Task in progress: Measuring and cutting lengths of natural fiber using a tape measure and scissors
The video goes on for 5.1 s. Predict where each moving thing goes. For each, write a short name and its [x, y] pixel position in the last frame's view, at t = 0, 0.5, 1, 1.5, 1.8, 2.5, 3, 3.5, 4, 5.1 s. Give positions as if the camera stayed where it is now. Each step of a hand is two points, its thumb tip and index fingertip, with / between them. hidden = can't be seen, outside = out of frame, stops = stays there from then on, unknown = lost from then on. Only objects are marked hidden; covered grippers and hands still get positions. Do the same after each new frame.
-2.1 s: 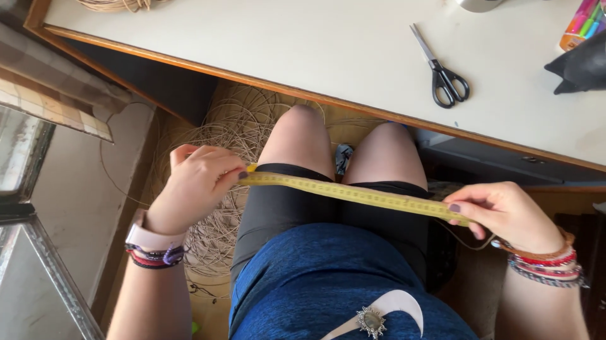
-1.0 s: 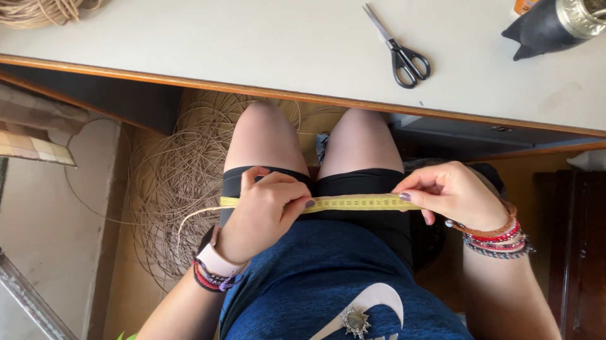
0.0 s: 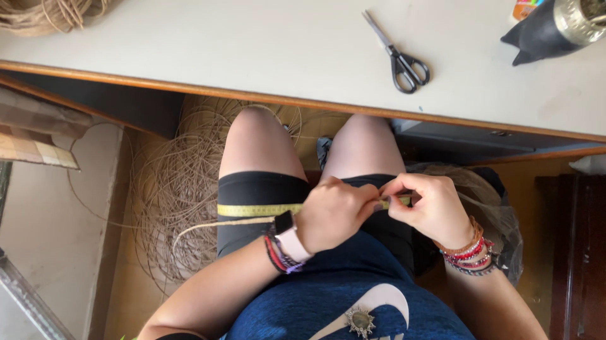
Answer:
black-handled scissors: [398, 57] [394, 53] [386, 106] [345, 190] [339, 197] [380, 75] stops
yellow tape measure: [289, 210] [318, 206] stops
bunch of tan fiber strands: [379, 201] [370, 145] [316, 133] [322, 166] [323, 181] [327, 165] [325, 156] [325, 156] [345, 180] [340, 147]
left hand: [373, 203]/[372, 201] [360, 154]/[369, 161] [317, 148]/[326, 158] [319, 168]/[320, 187] [327, 187]/[328, 209] [330, 172]/[332, 193] [331, 143]/[334, 153] [320, 135]/[325, 139] [344, 182]/[331, 127] [229, 154]/[220, 165]
right hand: [390, 197]/[384, 195] [414, 87]/[410, 63] [381, 142]/[380, 112] [345, 222]/[336, 200] [340, 226]/[339, 213] [370, 118]/[350, 100] [347, 155]/[327, 168] [353, 176]/[345, 189] [387, 183]/[379, 191] [465, 166]/[453, 177]

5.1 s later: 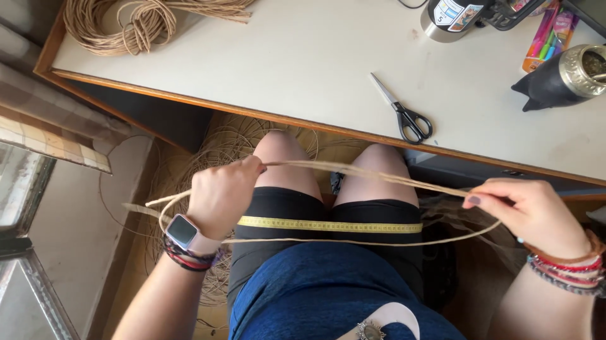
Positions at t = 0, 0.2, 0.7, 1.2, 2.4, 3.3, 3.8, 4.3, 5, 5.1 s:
bunch of tan fiber strands: [360, 171] [370, 215] [363, 186] [371, 175] [370, 180] [377, 200] [371, 206] [346, 186] [319, 169] [319, 178]
left hand: [258, 169]/[250, 178] [370, 241]/[370, 168] [294, 198]/[291, 156] [272, 182]/[262, 188] [280, 182]/[271, 183] [348, 205]/[346, 206] [369, 221]/[364, 190] [311, 189]/[304, 198] [285, 169]/[292, 167] [296, 178]/[302, 172]
right hand: [476, 198]/[464, 207] [395, 218]/[395, 225] [451, 199]/[443, 205] [481, 193]/[469, 200] [459, 203]/[449, 204] [410, 204]/[405, 204] [373, 205]/[370, 205] [393, 167]/[382, 166] [373, 161]/[356, 168] [365, 195]/[340, 166]

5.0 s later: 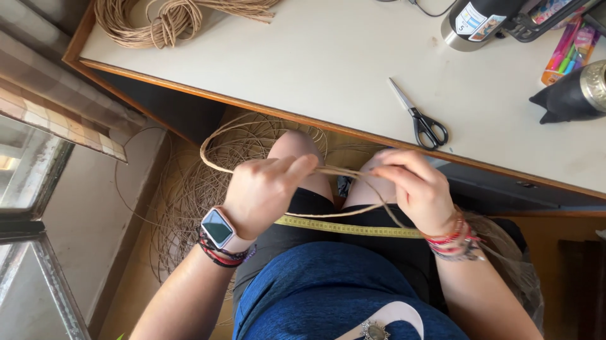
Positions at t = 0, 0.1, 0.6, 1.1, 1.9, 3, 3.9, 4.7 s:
black-handled scissors: [419, 118] [419, 118] [419, 118] [419, 118] [419, 118] [419, 118] [407, 159] [397, 205]
bunch of tan fiber strands: [336, 171] [336, 179] [362, 186] [378, 197] [364, 175] [389, 218] [339, 166] [365, 203]
left hand: [304, 169]/[309, 167] [314, 178]/[320, 172] [256, 176]/[275, 171] [305, 195]/[323, 190] [278, 185]/[272, 189] [375, 226]/[370, 220] [327, 174]/[332, 185] [355, 213]/[358, 229]
right hand: [391, 166]/[372, 172] [380, 199]/[357, 169] [454, 202]/[442, 211] [446, 212]/[431, 214] [450, 208]/[440, 211] [416, 221]/[404, 218] [411, 184]/[407, 160] [391, 241]/[381, 231]

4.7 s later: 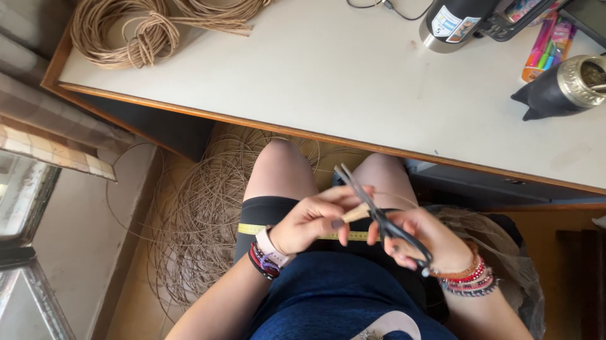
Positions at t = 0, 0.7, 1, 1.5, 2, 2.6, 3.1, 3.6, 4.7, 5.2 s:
black-handled scissors: [381, 217] [395, 131] stops
bunch of tan fiber strands: [352, 214] [344, 155] [352, 160] [343, 178] [364, 206] [363, 212] [366, 194] [369, 195] [365, 185] [372, 201]
left hand: [343, 226]/[347, 241] [344, 168]/[362, 174] [355, 171]/[372, 163] [304, 139]/[320, 147] [332, 209]/[333, 195] [302, 206]/[296, 179] [275, 202]/[271, 201] [276, 193]/[264, 192] [273, 190]/[256, 192] [274, 202]/[267, 202]
right hand: [381, 251]/[372, 240] [382, 188]/[370, 202] [371, 190]/[354, 195] [372, 207]/[372, 224] [396, 216]/[400, 227] [426, 225]/[428, 229] [462, 226]/[475, 235] [471, 226]/[485, 237] [463, 227]/[471, 236] [475, 227]/[490, 241]

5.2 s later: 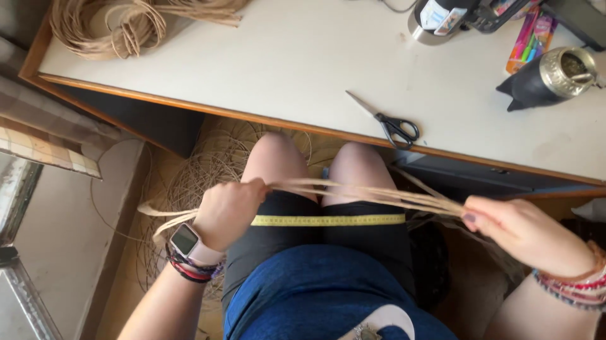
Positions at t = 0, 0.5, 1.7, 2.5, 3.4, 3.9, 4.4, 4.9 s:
black-handled scissors: [385, 121] [385, 121] [385, 121] [385, 121] [385, 121] [382, 121] [403, 200] [366, 216]
bunch of tan fiber strands: [365, 192] [372, 191] [372, 192] [361, 205] [365, 202] [343, 187] [302, 171] [337, 223]
left hand: [266, 195]/[259, 195] [272, 197]/[270, 193] [271, 193]/[265, 196] [356, 223]/[346, 211] [317, 216]/[310, 216] [333, 198]/[335, 204] [294, 182]/[300, 197] [324, 230]/[325, 245]
right hand: [464, 214]/[479, 227] [458, 210]/[471, 220] [474, 213]/[486, 223] [376, 210]/[362, 204] [420, 206]/[423, 213] [400, 140]/[397, 119] [392, 208]/[385, 187] [364, 245]/[361, 235]

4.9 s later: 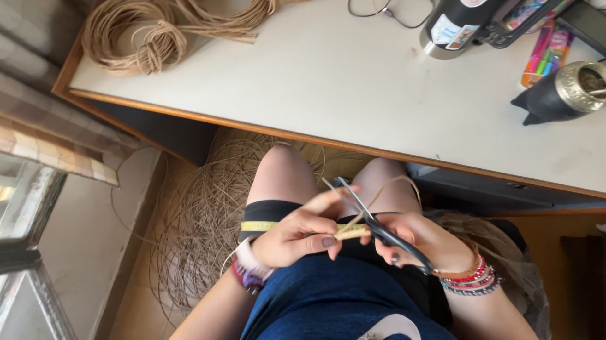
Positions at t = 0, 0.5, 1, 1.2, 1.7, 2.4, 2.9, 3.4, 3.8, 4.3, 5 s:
black-handled scissors: [378, 227] [411, 136] [409, 125] stops
bunch of tan fiber strands: [348, 232] [346, 191] [340, 148] [352, 157] [332, 133] [321, 213] [366, 196] [374, 200] [375, 207] [384, 225] [377, 196]
left hand: [336, 239]/[336, 254] [335, 208]/[340, 226] [341, 163]/[356, 174] [353, 167]/[368, 170] [328, 134]/[346, 150] [384, 248]/[389, 192] [290, 199]/[282, 189] [275, 194]/[259, 198] [317, 205]/[311, 217] [365, 233]/[349, 233] [285, 189]/[283, 186]
right hand: [376, 256]/[373, 246] [416, 158]/[424, 136] [374, 191]/[363, 206] [357, 196]/[353, 221] [359, 201]/[345, 206] [382, 227]/[386, 232] [446, 227]/[445, 226] [480, 228]/[498, 241] [425, 228]/[430, 228] [409, 237]/[421, 242] [471, 222]/[476, 233]

